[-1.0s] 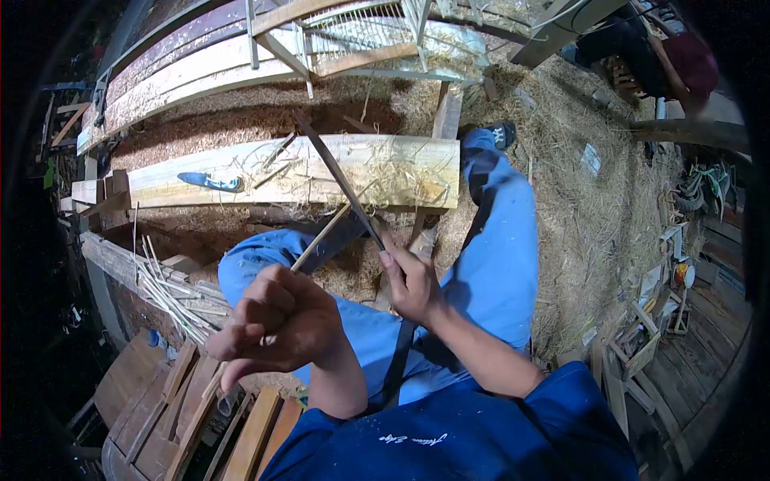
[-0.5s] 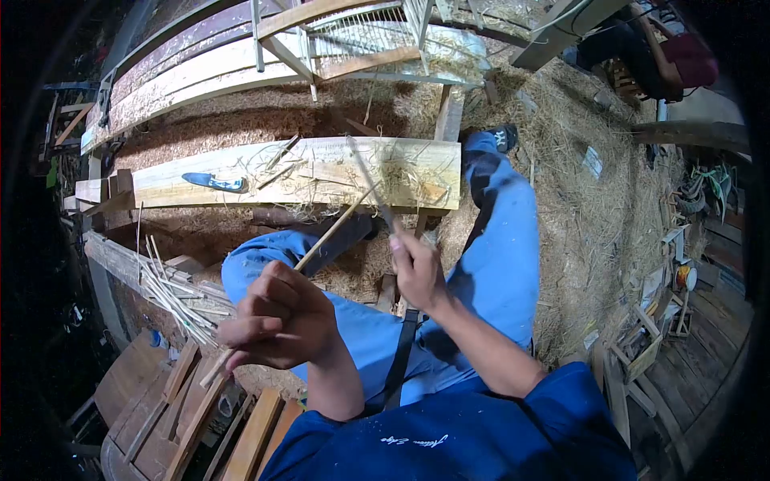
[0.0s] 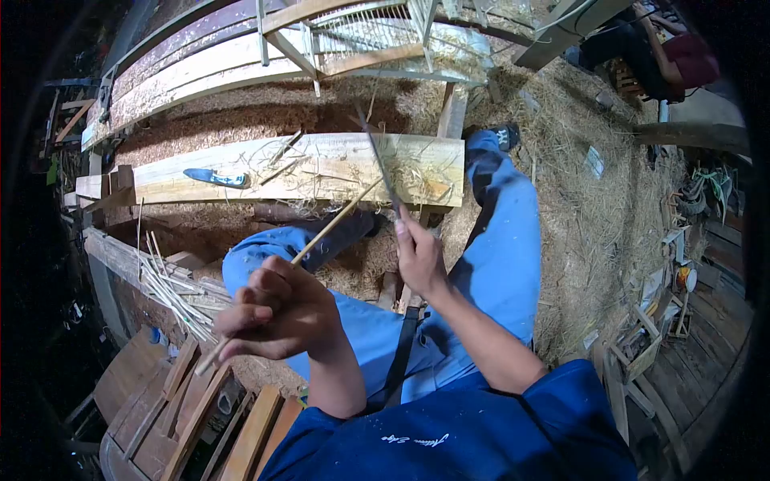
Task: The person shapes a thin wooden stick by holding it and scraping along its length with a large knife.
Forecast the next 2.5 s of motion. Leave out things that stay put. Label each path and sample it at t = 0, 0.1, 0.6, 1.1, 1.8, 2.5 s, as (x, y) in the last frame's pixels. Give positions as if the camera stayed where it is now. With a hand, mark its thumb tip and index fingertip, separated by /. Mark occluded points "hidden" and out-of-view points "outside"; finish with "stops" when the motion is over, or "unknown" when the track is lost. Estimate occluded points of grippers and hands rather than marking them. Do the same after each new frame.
thin wooden stick: (301, 256) (304, 257) (301, 259) (242, 276) (222, 352) (263, 331)
large knife with black handle: (392, 195) (366, 197) (390, 195) (428, 178) (333, 268) (292, 226)
left hand: (215, 365)/(262, 324) (221, 362)/(266, 317) (219, 364)/(263, 319) (162, 338)/(162, 325) (171, 371)/(171, 366) (245, 351)/(233, 345)
right hand: (398, 227)/(399, 213) (391, 237)/(389, 212) (398, 228)/(397, 204) (395, 225)/(398, 233) (308, 317)/(315, 311) (284, 271)/(291, 271)

